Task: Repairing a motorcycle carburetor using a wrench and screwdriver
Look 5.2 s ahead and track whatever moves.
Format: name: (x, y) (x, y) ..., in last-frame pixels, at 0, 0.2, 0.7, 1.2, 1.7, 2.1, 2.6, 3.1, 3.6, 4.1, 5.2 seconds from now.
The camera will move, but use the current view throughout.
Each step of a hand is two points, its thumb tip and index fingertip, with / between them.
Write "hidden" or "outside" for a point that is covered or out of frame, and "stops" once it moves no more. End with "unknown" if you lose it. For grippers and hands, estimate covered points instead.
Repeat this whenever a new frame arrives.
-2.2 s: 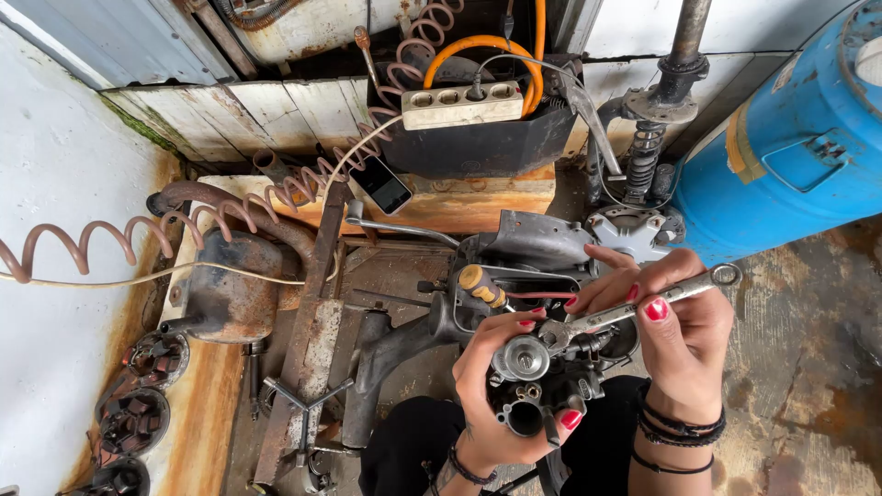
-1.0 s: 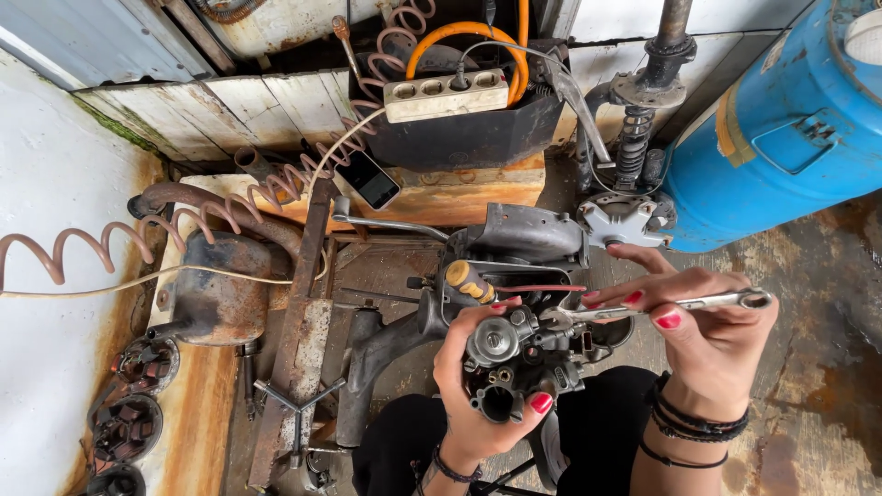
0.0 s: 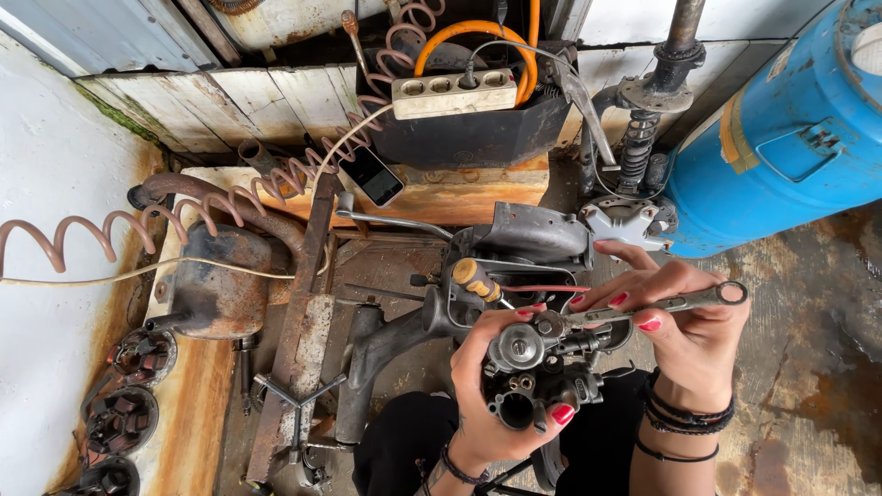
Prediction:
grey metal carburetor: (537, 375) (538, 375) (543, 378) (577, 407) (527, 364) (519, 365) (513, 363) (517, 365) (522, 371) (556, 411) (517, 379)
silver combination wrench: (639, 309) (640, 309) (642, 301) (642, 296) (663, 313) (628, 315) (618, 315) (623, 318) (630, 314) (673, 296) (625, 342)
small metal bolt: (546, 328) (547, 328) (555, 331) (540, 324) (525, 317) (522, 316) (515, 314) (519, 317) (528, 323) (589, 374) (522, 330)
left hand: (563, 401)/(531, 322) (564, 401)/(534, 323) (569, 407)/(538, 327) (591, 446)/(597, 359) (542, 392)/(517, 313) (539, 394)/(509, 314) (533, 390)/(501, 311) (536, 394)/(507, 315) (540, 404)/(518, 321) (566, 457)/(572, 362) (539, 412)/(513, 323)
right hand: (646, 314)/(632, 312) (648, 314)/(636, 312) (649, 298)/(643, 306) (650, 257)/(642, 293) (667, 316)/(652, 318) (633, 320)/(613, 313) (594, 323)/(597, 309) (599, 325)/(598, 316) (613, 326)/(611, 316) (683, 295)/(675, 303) (595, 353)/(599, 342)

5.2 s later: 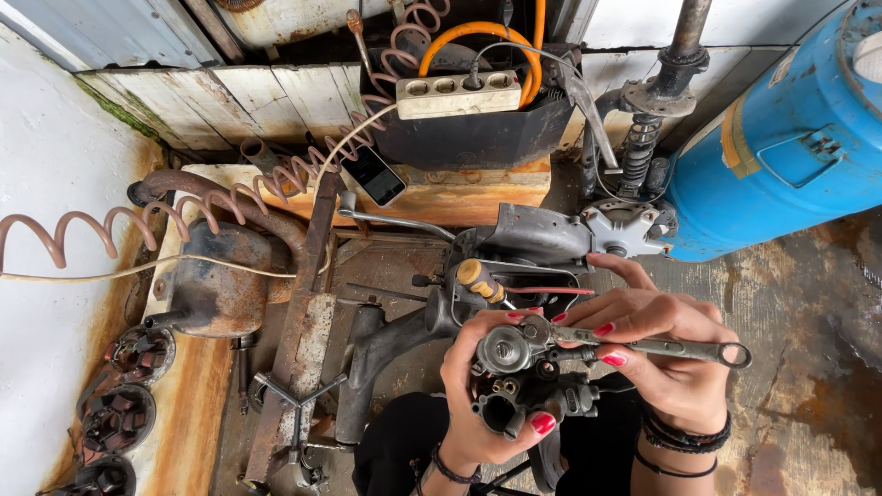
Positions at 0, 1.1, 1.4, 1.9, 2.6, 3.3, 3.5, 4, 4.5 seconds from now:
grey metal carburetor: (525, 379) (563, 399) (570, 401) (505, 372) (536, 386) (533, 408) (545, 413) (540, 404) (526, 390)
silver combination wrench: (634, 343) (606, 280) (577, 284) (582, 337) (588, 403) (643, 328) (615, 295) (544, 247) (582, 338)
small metal bolt: (531, 331) (585, 355) (600, 359) (592, 351) (583, 341) (574, 354) (589, 365) (570, 361) (549, 345)
left hand: (548, 413)/(520, 323) (578, 430)/(570, 347) (589, 434)/(584, 348) (562, 407)/(558, 358) (564, 419)/(544, 336) (551, 449)/(546, 354) (559, 450)/(563, 358) (558, 443)/(552, 350) (547, 420)/(535, 336)
right hand: (605, 354)/(608, 343) (609, 303)/(617, 191) (576, 300)/(537, 201) (465, 395)/(438, 378) (570, 494)/(568, 459) (699, 303)/(709, 281) (640, 247)/(633, 196) (564, 191)/(536, 172) (554, 354)/(551, 331)

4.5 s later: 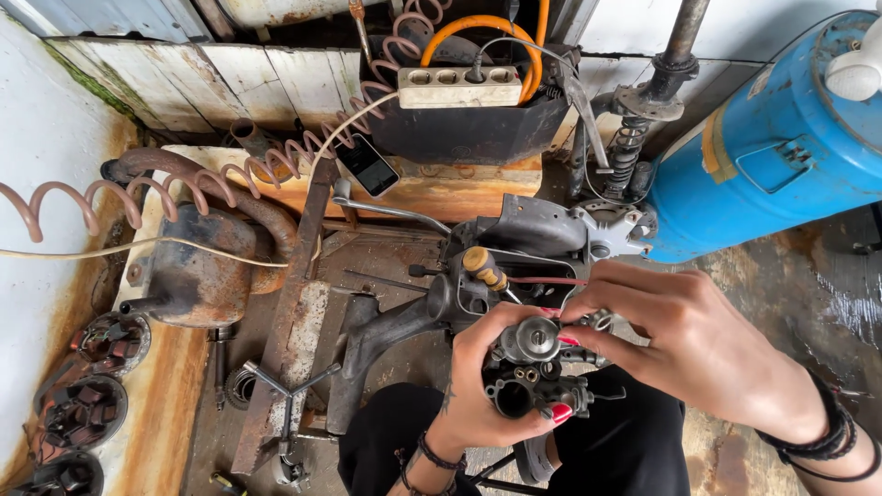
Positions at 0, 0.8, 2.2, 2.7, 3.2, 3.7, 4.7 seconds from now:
grey metal carburetor: (540, 371) (480, 349) hidden (488, 350) (441, 344) (449, 326) (492, 326)
silver combination wrench: (595, 321) (806, 338) (645, 330) (698, 271) (561, 276) (553, 286) (561, 276)
small metal bolt: (562, 328) (718, 322) hidden hidden hidden hidden hidden
left hand: (563, 399)/(548, 319) (474, 366)/(440, 305) unknown
right hand: (567, 336)/(564, 314) (741, 323)/(736, 320) (672, 312)/(647, 311) (692, 277)/(696, 273) (573, 255)/(571, 248) (562, 267)/(563, 257) (546, 344)/(523, 287)

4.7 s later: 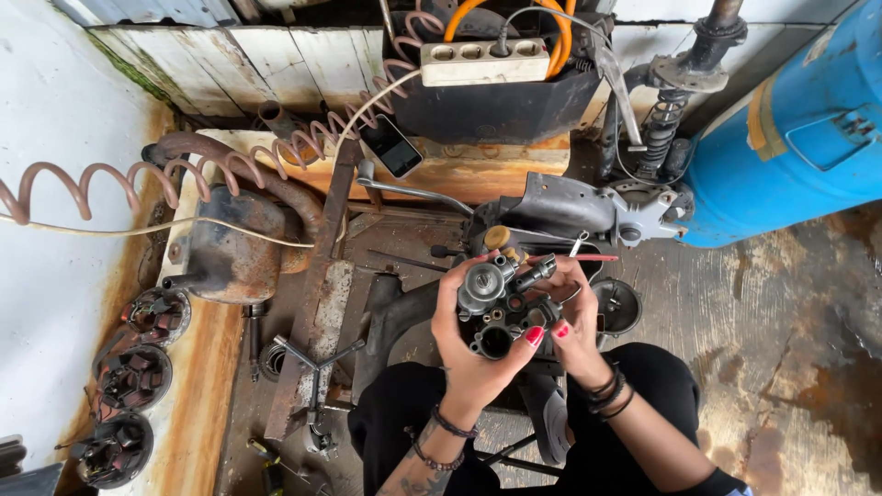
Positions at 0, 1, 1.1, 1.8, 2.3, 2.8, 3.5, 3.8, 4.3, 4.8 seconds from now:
grey metal carburetor: (507, 306) (502, 298) (477, 304) (460, 298) (475, 300) (533, 308) (523, 304) (518, 306) (526, 303) (516, 305)
yellow and black screwdriver: (504, 245) (504, 245) (504, 245) (546, 232) (664, 212) (729, 248) (661, 231) (677, 227) (635, 288) (653, 259)
left hand: (534, 325)/(487, 264) (440, 282)/(520, 226) (416, 286)/(486, 214) (408, 283)/(456, 225) (419, 290)/(461, 225) (499, 293)/(518, 237) (485, 292)/(509, 243) (481, 292)/(503, 247) (489, 288)/(513, 256) (479, 286)/(509, 252)
right hand: (561, 325)/(541, 268) (600, 222)/(592, 197) (536, 252)/(534, 222) (542, 244)/(559, 211) (712, 204)/(708, 184) (819, 258)/(841, 168) (717, 224)/(743, 156) (731, 222)/(779, 156) (693, 302)/(743, 225) (712, 252)/(746, 177)

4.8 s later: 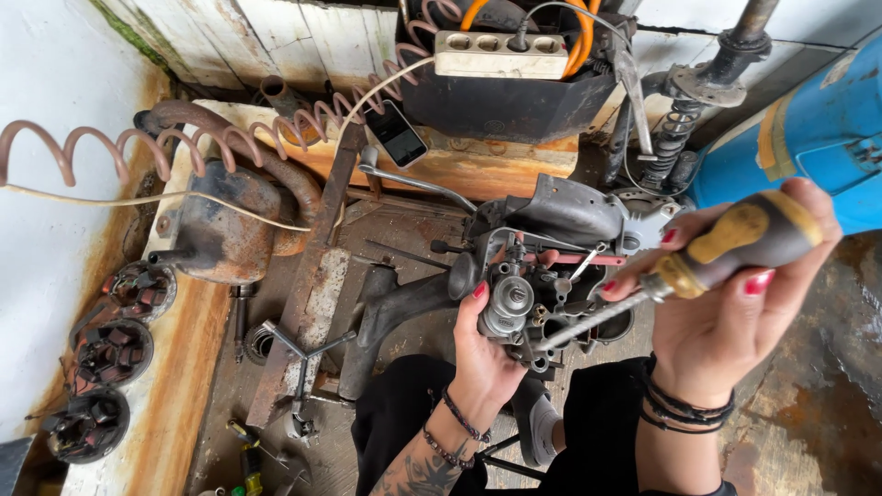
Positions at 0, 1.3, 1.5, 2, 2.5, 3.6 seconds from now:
grey metal carburetor: (524, 306) outside outside outside outside outside
yellow and black screwdriver: (682, 273) (417, 344) (401, 349) outside outside outside
left hand: (488, 284)/(520, 251) outside/(282, 473) outside/(297, 480) outside outside outside

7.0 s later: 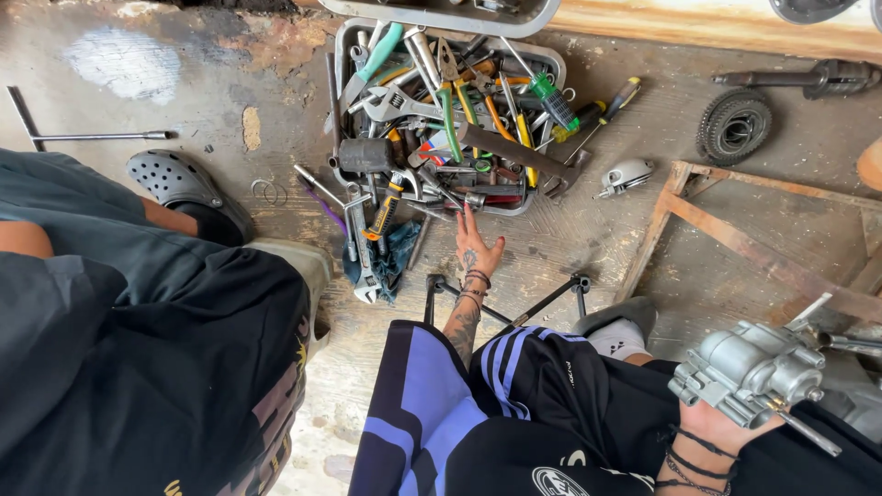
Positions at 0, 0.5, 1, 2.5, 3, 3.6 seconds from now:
grey metal carburetor: hidden hidden (748, 378) (816, 488) outside outside
yellow and black screwdriver: hidden hidden (822, 323) outside outside outside
left hand: (502, 241)/(465, 203) (496, 236)/(463, 202) (490, 239)/(478, 222) (789, 422)/outside outside outside

